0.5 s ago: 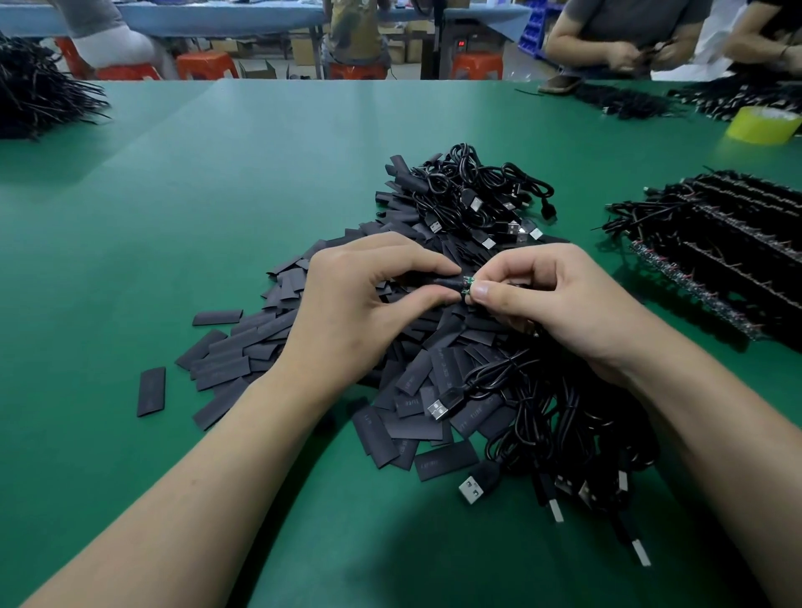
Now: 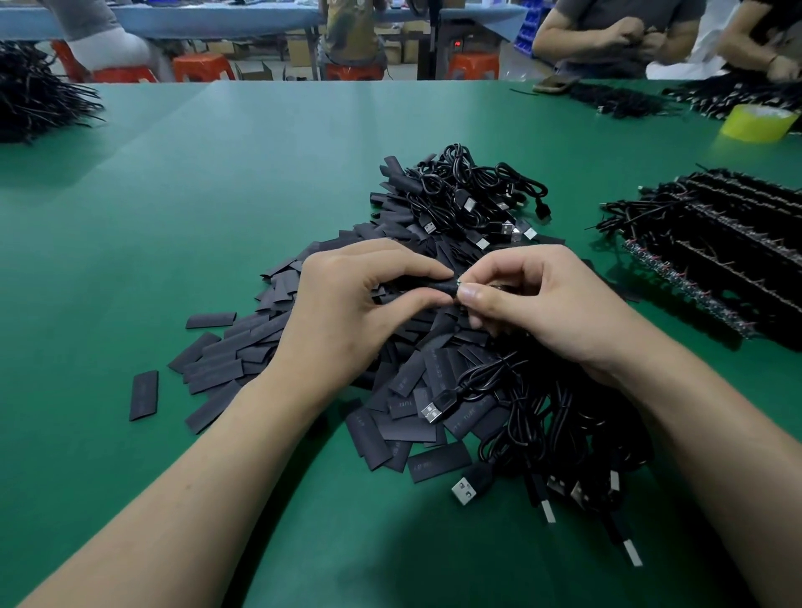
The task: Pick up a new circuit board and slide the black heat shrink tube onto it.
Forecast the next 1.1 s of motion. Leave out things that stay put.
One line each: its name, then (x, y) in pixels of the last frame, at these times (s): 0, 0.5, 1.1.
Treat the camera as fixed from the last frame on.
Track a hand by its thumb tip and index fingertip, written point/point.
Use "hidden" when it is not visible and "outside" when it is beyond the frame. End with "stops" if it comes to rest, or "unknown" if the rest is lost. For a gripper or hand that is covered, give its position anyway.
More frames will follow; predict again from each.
black heat shrink tube: (432, 285) (435, 287) (444, 254)
left hand: (444, 292)/(438, 271) (447, 293)/(440, 272) (436, 268)/(422, 233)
right hand: (457, 290)/(458, 303) (461, 288)/(460, 305) (469, 271)/(465, 289)

